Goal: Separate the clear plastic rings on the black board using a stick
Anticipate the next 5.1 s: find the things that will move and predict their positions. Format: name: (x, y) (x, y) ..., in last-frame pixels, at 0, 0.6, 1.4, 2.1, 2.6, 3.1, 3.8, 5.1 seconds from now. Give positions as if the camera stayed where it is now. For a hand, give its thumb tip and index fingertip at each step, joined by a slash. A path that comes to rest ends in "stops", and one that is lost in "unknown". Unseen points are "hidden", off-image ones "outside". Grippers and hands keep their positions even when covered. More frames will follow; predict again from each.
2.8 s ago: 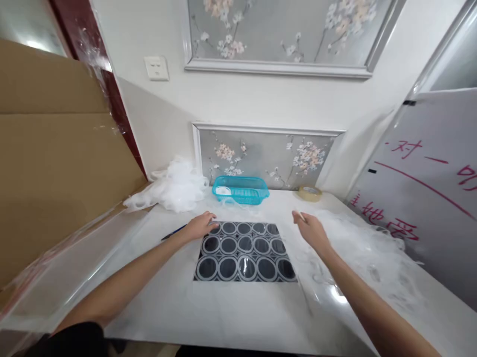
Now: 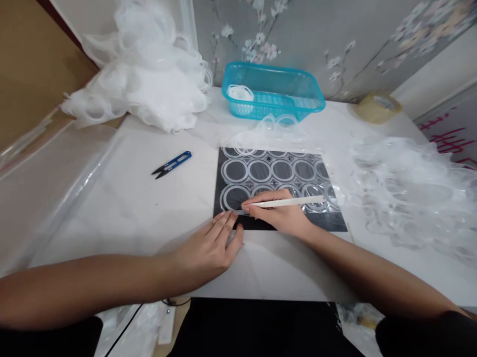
flat white stick: (285, 202) (285, 226) (321, 206) (315, 239) (388, 147) (341, 193) (342, 192) (365, 196)
left hand: (235, 241)/(240, 227) (239, 243)/(239, 227) (263, 252)/(259, 227) (265, 247)/(266, 224) (263, 248)/(262, 228) (297, 243)/(293, 223) (299, 241)/(294, 222) (320, 238)/(319, 218)
right hand: (246, 209)/(242, 208) (246, 217)/(240, 218) (277, 205)/(275, 206) (274, 215)/(268, 215) (334, 142)/(326, 145) (303, 196)/(299, 200) (303, 199)/(299, 202) (332, 195)/(322, 197)

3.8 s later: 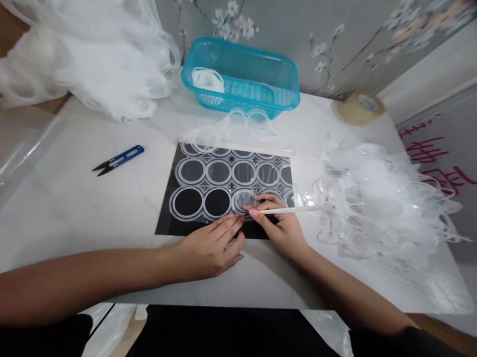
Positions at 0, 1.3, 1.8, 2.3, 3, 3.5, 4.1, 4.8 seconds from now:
flat white stick: (289, 209) (311, 214) (313, 251) (368, 188) (335, 209) (337, 217) (470, 187) (327, 204)
left hand: (242, 255)/(243, 234) (266, 251)/(268, 231) (267, 252)/(266, 231) (263, 252)/(260, 232) (289, 246)/(288, 222) (290, 248)/(289, 223) (286, 250)/(284, 226) (261, 241)/(264, 225)
right hand: (252, 212)/(248, 215) (281, 211)/(274, 210) (277, 223)/(268, 222) (329, 175)/(314, 171) (304, 207)/(296, 209) (301, 211)/(292, 209) (419, 164)/(394, 158) (301, 202)/(294, 198)

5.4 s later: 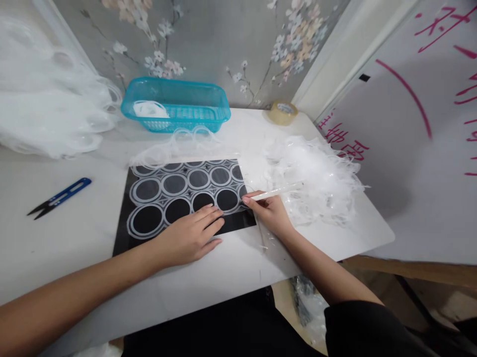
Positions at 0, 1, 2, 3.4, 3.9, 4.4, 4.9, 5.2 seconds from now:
clear plastic sheet of rings: (191, 181) (190, 179) (191, 180) (191, 181) (191, 183) (186, 189) stops
flat white stick: (272, 192) (264, 195) (235, 224) (245, 228) (245, 229) (194, 212) (182, 217) (181, 221)
left hand: (221, 238)/(226, 222) (222, 201)/(223, 207) (227, 210)/(225, 210) (227, 205)/(229, 207) (208, 196)/(208, 199) (131, 284)/(140, 271) (140, 296)/(149, 264) (138, 295)/(147, 265)
right hand: (245, 200)/(243, 201) (247, 198)/(246, 200) (237, 210)/(237, 210) (239, 211)/(247, 214) (238, 210)/(249, 213) (155, 219)/(165, 226) (147, 240)/(150, 243) (148, 240)/(148, 245)

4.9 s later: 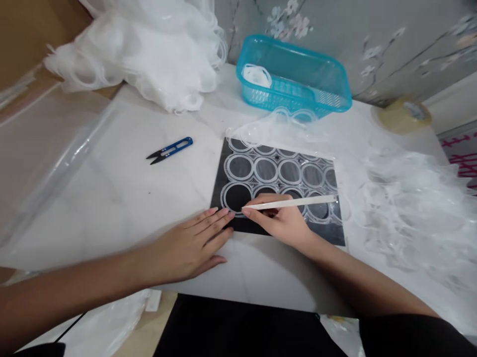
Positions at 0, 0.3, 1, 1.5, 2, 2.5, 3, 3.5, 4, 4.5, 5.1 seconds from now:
clear plastic sheet of rings: (281, 171) (281, 172) (287, 157) (288, 164) (284, 160) (285, 162) (285, 166) (292, 170) (289, 168) (291, 168) (314, 167)
flat white stick: (289, 202) (287, 205) (383, 183) (352, 182) (355, 146) (316, 164) (305, 170) (301, 211) (311, 193) (367, 172) (354, 194)
bunch of thin clear plastic rings: hidden hidden hidden hidden hidden hidden hidden hidden hidden (316, 182) (309, 219)
left hand: (227, 258)/(232, 231) (226, 257)/(231, 232) (224, 260)/(230, 233) (249, 205)/(258, 188) (242, 224)/(241, 208) (249, 216)/(247, 203) (252, 210)/(248, 211) (248, 199)/(243, 207) (239, 202)/(237, 214) (246, 205)/(232, 211) (295, 214)/(288, 207)
right hand: (245, 211)/(244, 214) (245, 211)/(242, 215) (311, 151)/(306, 156) (292, 189)/(294, 196) (299, 152)/(304, 161) (276, 171)/(279, 177) (266, 182)/(269, 186) (255, 200)/(246, 205) (270, 175)/(265, 183) (333, 168)/(336, 170) (328, 203)/(336, 208)

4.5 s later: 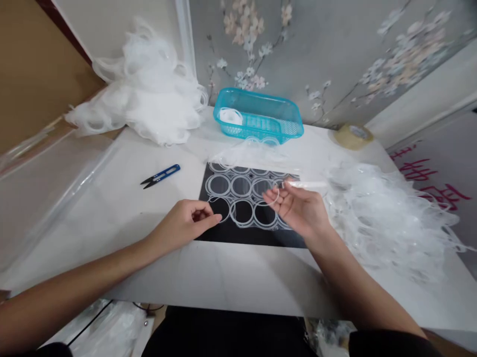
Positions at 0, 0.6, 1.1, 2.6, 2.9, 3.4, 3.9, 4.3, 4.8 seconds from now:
clear plastic sheet of rings: (252, 185) (263, 184) (263, 184) (260, 189) (260, 189) (256, 189) (257, 188) stops
flat white stick: (306, 184) (293, 201) (290, 208) (282, 207) (281, 212) (277, 213) (277, 215) (261, 254) (313, 214)
bunch of thin clear plastic rings: (274, 195) (265, 224) (257, 227) hidden (255, 207) (249, 208) (249, 208) (247, 207) (277, 221)
left hand: (222, 218)/(212, 224) (254, 221)/(252, 216) (254, 220)/(251, 218) (234, 223)/(225, 212) (231, 232)/(226, 219) (234, 252)/(240, 235) (235, 254)/(240, 238) (236, 256)/(237, 237) (239, 252)/(244, 241)
right hand: (283, 184)/(288, 185) (277, 210)/(283, 213) (292, 219)/(285, 227) (251, 217)/(247, 219) (249, 219)/(245, 218) (246, 222)/(240, 224) (245, 222)/(240, 224) (250, 221)/(241, 216) (291, 209)/(285, 211)

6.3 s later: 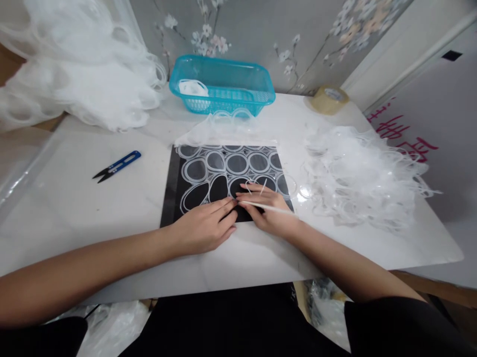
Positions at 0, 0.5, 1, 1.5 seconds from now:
flat white stick: (268, 208) (321, 145) (334, 164) (336, 153)
bunch of thin clear plastic rings: (256, 188) (310, 155) (306, 187) (302, 176)
left hand: (236, 227)/(238, 212) (234, 229)/(237, 216) (263, 221)/(263, 204) (273, 212)/(276, 177)
right hand: (243, 207)/(233, 207) (314, 135)/(312, 139) (336, 159)/(327, 160) (335, 148)/(310, 151)

